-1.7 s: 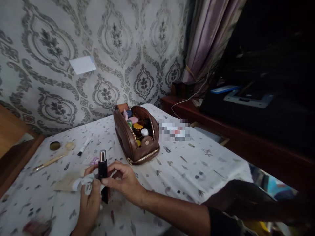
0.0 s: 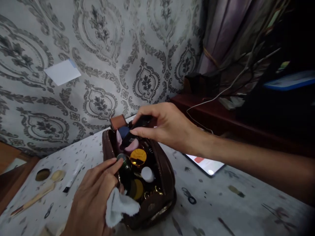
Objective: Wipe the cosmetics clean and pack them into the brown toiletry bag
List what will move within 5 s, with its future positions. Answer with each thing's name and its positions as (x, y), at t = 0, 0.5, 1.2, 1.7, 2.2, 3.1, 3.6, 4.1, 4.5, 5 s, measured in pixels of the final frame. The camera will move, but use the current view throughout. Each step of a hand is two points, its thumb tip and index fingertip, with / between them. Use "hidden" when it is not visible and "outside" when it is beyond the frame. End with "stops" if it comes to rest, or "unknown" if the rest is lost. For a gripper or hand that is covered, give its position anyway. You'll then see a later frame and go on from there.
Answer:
black cosmetic bottle with silver cap: (139, 125) (118, 135) hidden hidden hidden hidden hidden hidden hidden hidden
white wiping cloth: (120, 206) (121, 207) (122, 207) (121, 207) (121, 205) outside outside (25, 214) outside outside
slim beige cosmetic tube: (33, 200) (33, 200) (33, 200) (33, 200) (33, 200) (33, 200) (33, 200) (39, 197) (30, 199) (86, 215)
left hand: (115, 193)/(121, 190) (118, 188)/(124, 177) (120, 191)/(123, 187) (115, 188)/(122, 185) (116, 187)/(121, 189) (100, 222)/(96, 230) outside/(43, 230) (31, 211)/(29, 203) (15, 226)/(19, 225) outside/(67, 221)
right hand: (131, 132)/(133, 131) (117, 140)/(120, 143) (127, 143)/(123, 149) (117, 141)/(116, 139) (122, 144)/(125, 147) (114, 156)/(132, 171) outside outside outside outside

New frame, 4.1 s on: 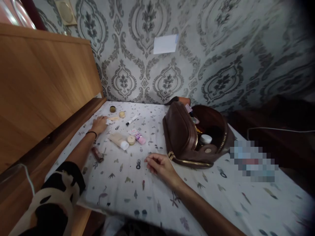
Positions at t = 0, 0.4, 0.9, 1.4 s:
white wiping cloth: (108, 122) (113, 122) (150, 143) (152, 149)
slim beige cosmetic tube: (112, 119) (120, 115) (159, 137) (162, 136)
left hand: (111, 122)/(110, 118) (118, 121)/(117, 123) (156, 146)/(151, 133) (150, 150)/(156, 141)
right hand: (143, 157)/(146, 163) (150, 154)/(146, 156) (154, 146)/(152, 144) (160, 142)/(153, 142)

